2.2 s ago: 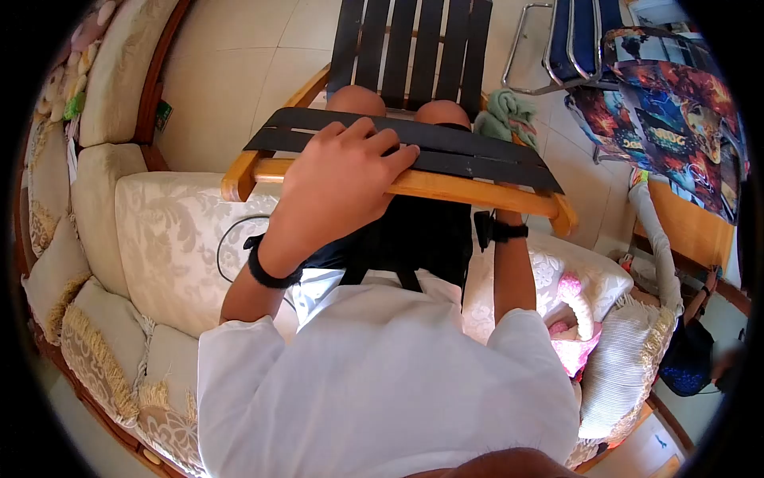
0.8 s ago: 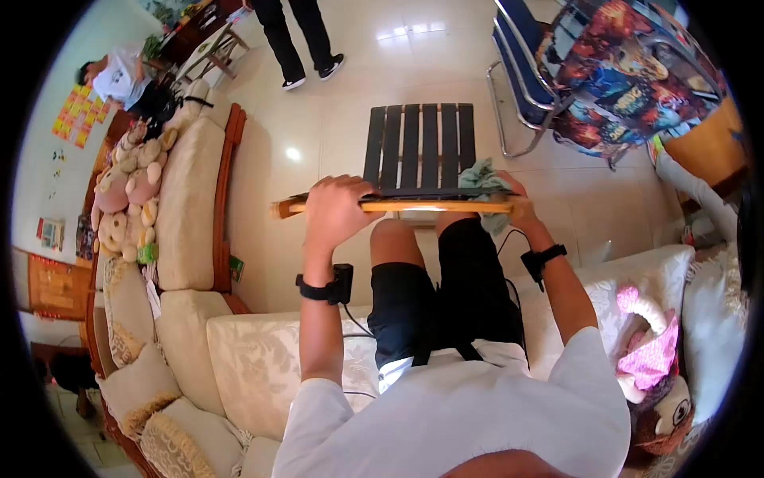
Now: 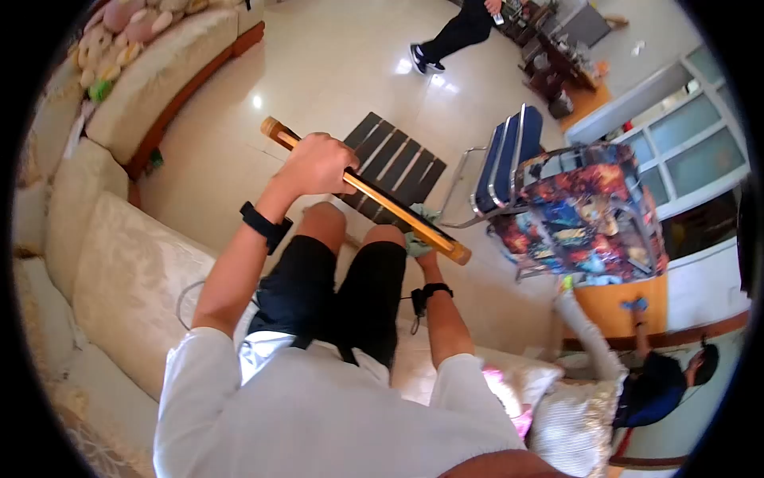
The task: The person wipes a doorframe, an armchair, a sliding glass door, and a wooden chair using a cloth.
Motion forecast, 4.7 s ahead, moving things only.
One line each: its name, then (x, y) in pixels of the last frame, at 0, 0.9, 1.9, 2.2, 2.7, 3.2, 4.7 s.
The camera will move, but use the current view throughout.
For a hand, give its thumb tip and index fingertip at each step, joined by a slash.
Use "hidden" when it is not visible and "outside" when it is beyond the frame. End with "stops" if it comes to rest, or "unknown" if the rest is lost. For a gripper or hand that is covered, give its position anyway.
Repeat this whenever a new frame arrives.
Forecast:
wooden folding chair with black straps: (382, 179) (356, 193) (346, 189) (351, 191) (352, 203) (345, 197) (341, 215)
left hand: (349, 186)/(346, 171) (343, 206)/(335, 190) (332, 216)/(327, 200) (335, 217)/(332, 205) (345, 223)/(335, 207) (340, 211)/(334, 198) (330, 234)/(323, 220)
right hand: (404, 239)/(416, 224) (425, 255)/(430, 236) (419, 265)/(421, 241) (415, 266)/(436, 235) (421, 277)/(426, 261) (416, 272)/(420, 260) (425, 285)/(431, 269)

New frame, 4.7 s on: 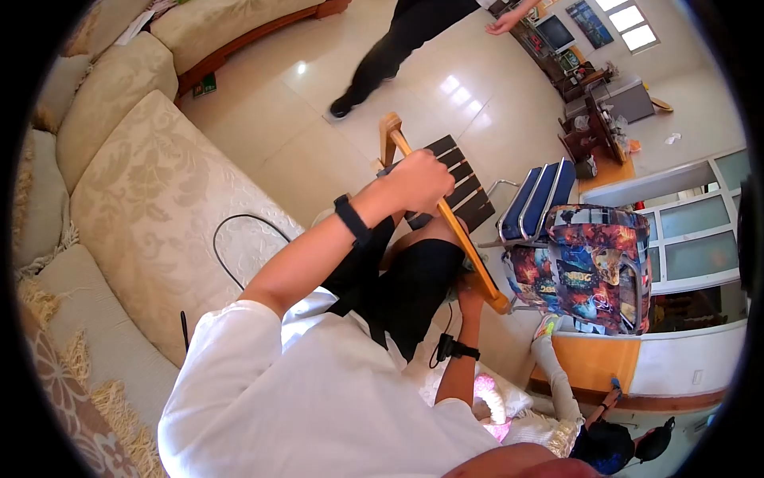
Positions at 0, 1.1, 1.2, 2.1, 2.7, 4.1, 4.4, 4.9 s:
wooden folding chair with black straps: (449, 197) (475, 169) (480, 170) (522, 191) (514, 185) (492, 162) (480, 166) (520, 148)
light green cloth: hidden (479, 254) (477, 250) (466, 230) (494, 235) (467, 238) (476, 229) (501, 253)
left hand: (433, 210)/(431, 196) (468, 198)/(462, 183) (472, 199)/(465, 186) (465, 225)/(467, 217) (465, 218)/(466, 215) (456, 207)/(462, 203) (464, 203)/(472, 202) (474, 195)/(483, 182)
right hand: (458, 284)/(467, 271) (497, 245)/(505, 247) (493, 241)/(500, 244) (464, 247)/(471, 250) (479, 252)/(483, 254) (461, 244)/(469, 238) (467, 236)/(481, 227) (490, 263)/(496, 260)

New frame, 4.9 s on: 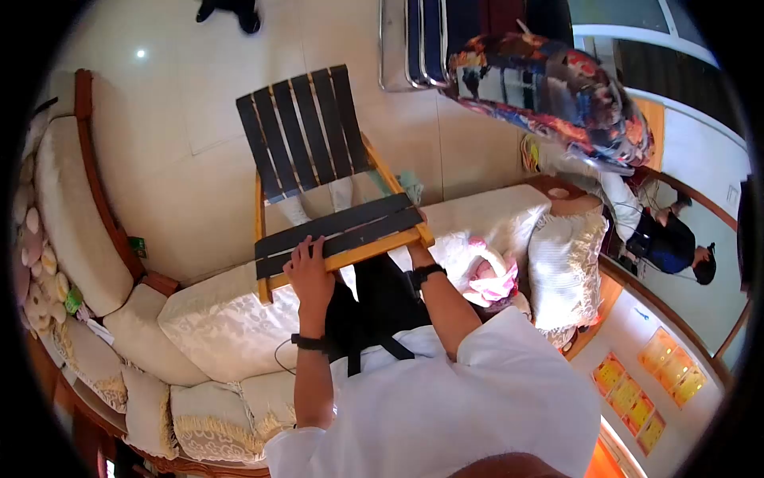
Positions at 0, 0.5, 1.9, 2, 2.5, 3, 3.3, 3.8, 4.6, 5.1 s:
wooden folding chair with black straps: (316, 179) (313, 175) (274, 146) stops
light green cloth: (405, 188) (416, 195) (605, 168) (610, 170) (632, 174) (632, 184) (629, 186) (623, 198) (652, 194) (617, 204)
left hand: (324, 271)/(321, 240) (319, 265)/(313, 239) (585, 137)/(592, 134) (658, 151)/(667, 156) unknown
right hand: (396, 221)/(403, 200) (410, 224)/(409, 198) (599, 179)/(614, 168) (608, 177)/(621, 167) (633, 178)/(641, 167) (632, 188)/(640, 174) (629, 189)/(633, 173) (624, 189)/(630, 184) (650, 188)/(656, 187) (625, 184)/(625, 181)

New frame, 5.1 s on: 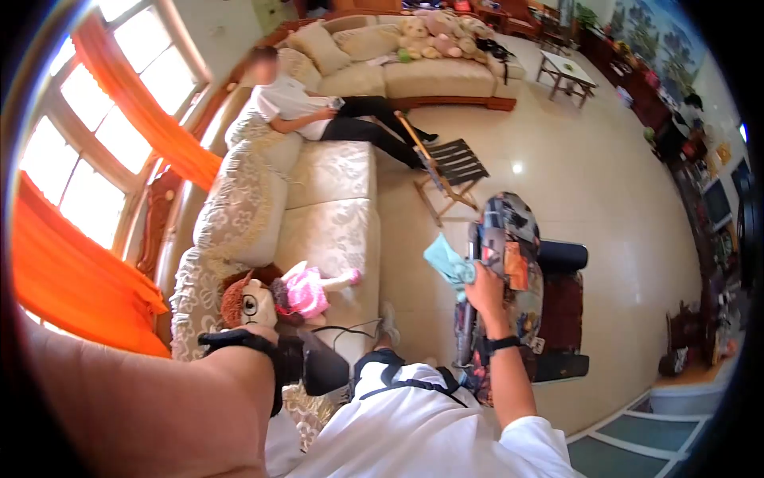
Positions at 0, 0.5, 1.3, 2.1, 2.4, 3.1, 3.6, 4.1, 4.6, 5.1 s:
light green cloth: (450, 263) (464, 340) (490, 292) (480, 275) (470, 251) (473, 321) (474, 278) (479, 308) (483, 289) (476, 299)
left hand: outside (417, 374)/(395, 339) (485, 291)/(485, 278) (473, 284)/(480, 258) (478, 257)/(483, 239) (470, 336)/(478, 312) (471, 291)/(480, 265) (470, 318)/(466, 285) (472, 294)/(465, 262) (466, 312)/(462, 277)
right hand: (469, 281)/(474, 267) (477, 336)/(480, 322) (504, 367)/(521, 333) (482, 360)/(518, 331) (483, 358)/(517, 330) (491, 362)/(512, 334) (490, 359)/(514, 329) (491, 360)/(514, 324) (496, 388)/(507, 360) unknown

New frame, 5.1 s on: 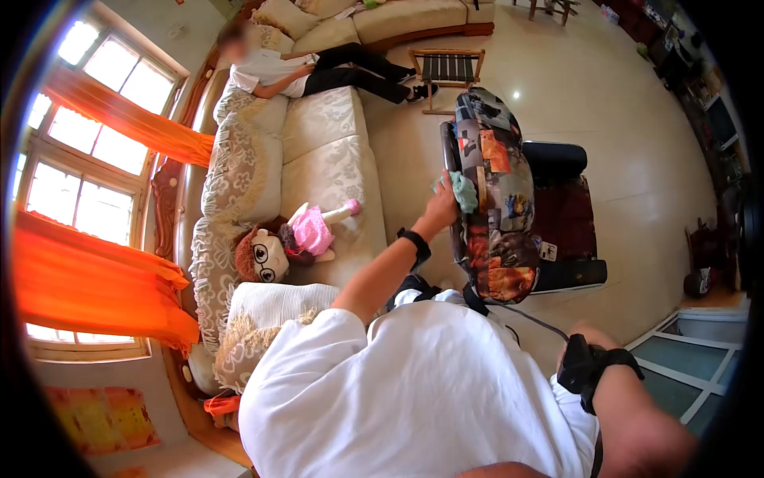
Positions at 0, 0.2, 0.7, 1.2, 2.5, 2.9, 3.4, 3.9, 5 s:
light green cloth: (461, 191) (465, 216) (465, 215) (461, 189) (458, 204) (462, 245) (460, 205) (459, 259) (456, 256)
left hand: (454, 207)/(441, 171) (453, 229)/(444, 192) (454, 229)/(447, 188) (454, 202)/(444, 167) (454, 219)/(443, 181) (450, 248)/(447, 209) (456, 217)/(439, 184) (455, 264)/(450, 244) (464, 257)/(458, 240)

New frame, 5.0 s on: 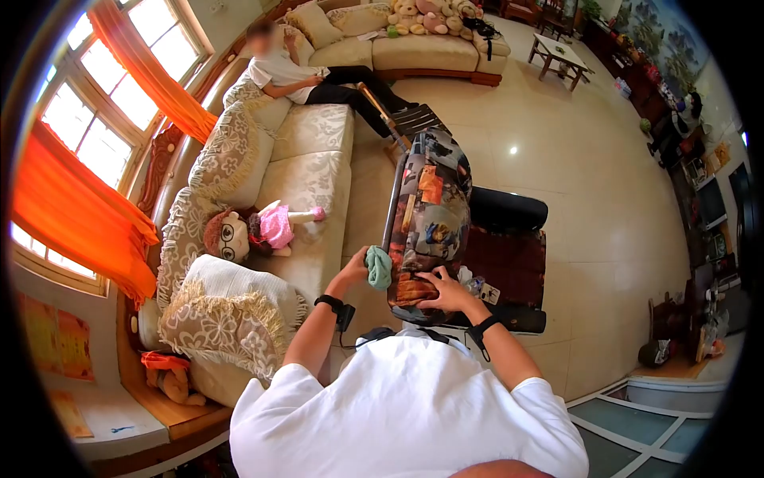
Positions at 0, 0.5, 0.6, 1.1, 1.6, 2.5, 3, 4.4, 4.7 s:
light green cloth: (377, 265) (377, 275) (378, 280) (378, 284) (377, 287) (358, 240) (377, 258) (489, 318) (486, 323)
left hand: (384, 268)/(383, 252) (376, 261)/(382, 261) (376, 273)/(378, 262) (385, 277)/(385, 261) (384, 286)/(384, 269) (376, 245)/(382, 214) (373, 288)/(382, 255) (464, 329)/(482, 312) (464, 328)/(473, 312)
right hand: (420, 307)/(419, 275) (418, 305)/(420, 271) (418, 307)/(419, 274) (419, 305)/(420, 274) (418, 306)/(420, 274) (414, 306)/(418, 273) (417, 304)/(419, 272) (509, 326)/(502, 314) (503, 335)/(496, 323)

